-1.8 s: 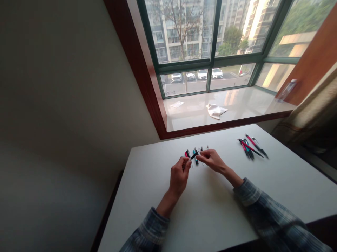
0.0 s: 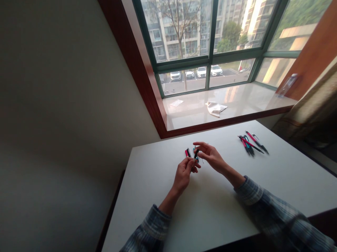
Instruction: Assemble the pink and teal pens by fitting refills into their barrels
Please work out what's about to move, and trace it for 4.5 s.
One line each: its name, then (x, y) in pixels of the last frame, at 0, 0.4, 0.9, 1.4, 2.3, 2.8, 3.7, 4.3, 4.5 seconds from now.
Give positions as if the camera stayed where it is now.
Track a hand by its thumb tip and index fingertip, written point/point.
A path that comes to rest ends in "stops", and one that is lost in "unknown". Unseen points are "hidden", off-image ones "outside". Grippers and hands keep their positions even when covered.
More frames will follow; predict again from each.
white pen barrel with black end: (194, 160) (194, 161) (194, 162) (194, 163) (193, 162) (193, 163) (187, 161) (184, 161) (184, 161)
black pen grip section: (196, 155) (196, 155) (198, 152) (211, 140) (212, 148) stops
thin pen refill: hidden hidden hidden (196, 157) hidden hidden (202, 169) (219, 165) (218, 167)
right hand: (197, 154)/(194, 144) (197, 154)/(195, 144) (199, 152)/(197, 141) (212, 138)/(210, 131) (214, 152)/(209, 140) (209, 149)/(207, 141) (198, 167)/(195, 164) (219, 164)/(219, 165) (224, 167)/(223, 168)

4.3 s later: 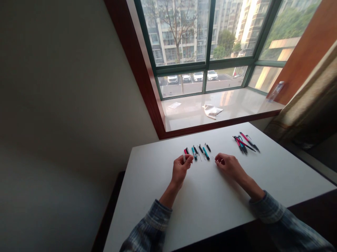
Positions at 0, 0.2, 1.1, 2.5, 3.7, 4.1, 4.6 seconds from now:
white pen barrel with black end: (184, 158) (184, 158) (184, 159) (189, 160) (192, 158) (196, 157) (209, 150)
thin pen refill: (216, 162) (215, 164) (212, 157) hidden hidden hidden hidden
left hand: (194, 157)/(193, 159) (194, 156)/(193, 159) (193, 157)/(193, 159) (197, 160)/(198, 164) (189, 156)/(187, 154) (193, 158)/(192, 158) (198, 163)/(197, 162)
right hand: (216, 161)/(216, 162) (221, 164)/(220, 166) (215, 160)/(216, 163) (196, 162)/(193, 159) (199, 164)/(197, 157) (205, 158)/(202, 158) (215, 149)/(213, 146)

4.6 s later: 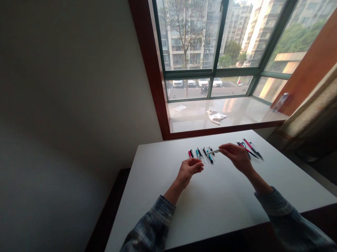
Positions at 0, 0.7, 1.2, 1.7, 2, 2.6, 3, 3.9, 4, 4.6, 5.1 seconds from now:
pink pen barrel with black end: (246, 149) (246, 149) (246, 149) (246, 149) (246, 149) (246, 149) (246, 149) (207, 149) (203, 165) (196, 159) (195, 158)
black pen grip section: (254, 155) (254, 155) (254, 155) (254, 155) (254, 155) (254, 155) (254, 155) (217, 149) (208, 155) (201, 157) (199, 156)
left hand: (204, 163)/(202, 162) (204, 162)/(202, 162) (203, 162)/(201, 162) (204, 162)/(204, 164) (201, 158)/(200, 156) (198, 156)/(197, 157) (195, 154)/(194, 156) (188, 152)/(189, 152) (187, 151)/(188, 152) (198, 160)/(200, 158) (196, 158)/(198, 157)
right hand: (220, 151)/(219, 148) (220, 155)/(221, 157) (212, 157)/(212, 157) (203, 162)/(201, 163) (214, 149)/(214, 150) (215, 154)/(214, 154) (217, 152)/(216, 151) (220, 150)/(219, 150) (208, 152)/(207, 153) (202, 150)/(205, 156) (201, 153)/(202, 156)

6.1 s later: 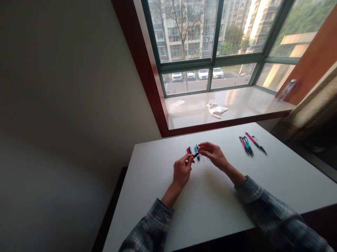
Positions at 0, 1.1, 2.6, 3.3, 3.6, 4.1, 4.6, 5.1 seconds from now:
black pen grip section: (196, 155) (199, 157) (200, 152) (200, 152) (203, 148) (221, 138) (221, 145) (218, 144)
small silver pen tip: (199, 153) (216, 142) (216, 142) (216, 142) (216, 142) (216, 142) (216, 142) hidden
left hand: (193, 156)/(196, 156) (198, 160)/(199, 160) (198, 157)/(200, 162) (198, 157)/(200, 161) (197, 157)/(200, 161) (195, 157)/(198, 158) stops
right hand: (200, 152)/(198, 146) (198, 153)/(209, 160) (201, 153)/(200, 144) (203, 152)/(201, 142) (206, 147)/(205, 138) (223, 135)/(224, 129) (219, 145)/(219, 139) (220, 147)/(218, 142)

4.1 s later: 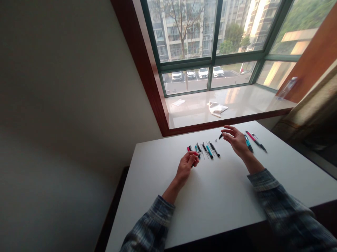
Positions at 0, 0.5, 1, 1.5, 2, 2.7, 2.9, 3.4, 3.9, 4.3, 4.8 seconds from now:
pink pen barrel with black end: (195, 156) (195, 157) (195, 157) (197, 156) (191, 158) (188, 156) (188, 156) (188, 157) (188, 158) (192, 161) (193, 159)
black pen grip section: (221, 137) (221, 143) (219, 143) stops
thin pen refill: hidden hidden hidden (200, 152) (208, 154) (223, 153) (223, 156) (223, 155) hidden hidden hidden
left hand: (195, 155)/(198, 156) (196, 154)/(198, 155) (196, 154)/(198, 156) (198, 155)/(199, 156) (201, 157)/(200, 158) (197, 154)/(196, 156) (197, 155)/(197, 157) (197, 155)/(196, 157) (198, 156)/(197, 158) (202, 159)/(203, 162) (201, 158)/(204, 160)
right hand: (223, 133)/(224, 127) (219, 143)/(219, 138) (220, 145)/(218, 140) (201, 153)/(199, 150) (206, 151)/(204, 150) (226, 155)/(225, 155) (227, 160)/(226, 156) (228, 159)/(226, 158) (221, 151)/(219, 151) (206, 166)/(201, 156) (206, 158)/(202, 154)

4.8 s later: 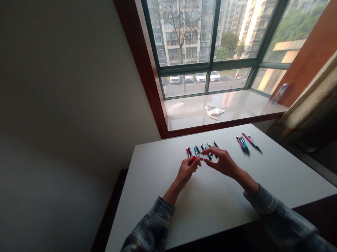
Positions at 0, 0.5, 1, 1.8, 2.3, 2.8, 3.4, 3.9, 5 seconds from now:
pink pen barrel with black end: (193, 160) (190, 158) (195, 162) (205, 159) (226, 146) (222, 148) stops
left hand: (200, 158)/(203, 161) (193, 154)/(193, 151) (194, 155)/(192, 152) (205, 164)/(203, 162) (203, 161)/(200, 161) (203, 161)/(199, 161) (203, 161)/(201, 160) (205, 163)/(204, 163) (190, 153)/(190, 152)
right hand: (205, 159)/(201, 155) (218, 147)/(213, 144) (204, 161)/(202, 157) (209, 152)/(208, 151) (229, 150)/(228, 148) (226, 154)/(222, 149) (215, 158)/(213, 154) (204, 165)/(203, 163) (223, 147)/(221, 146)

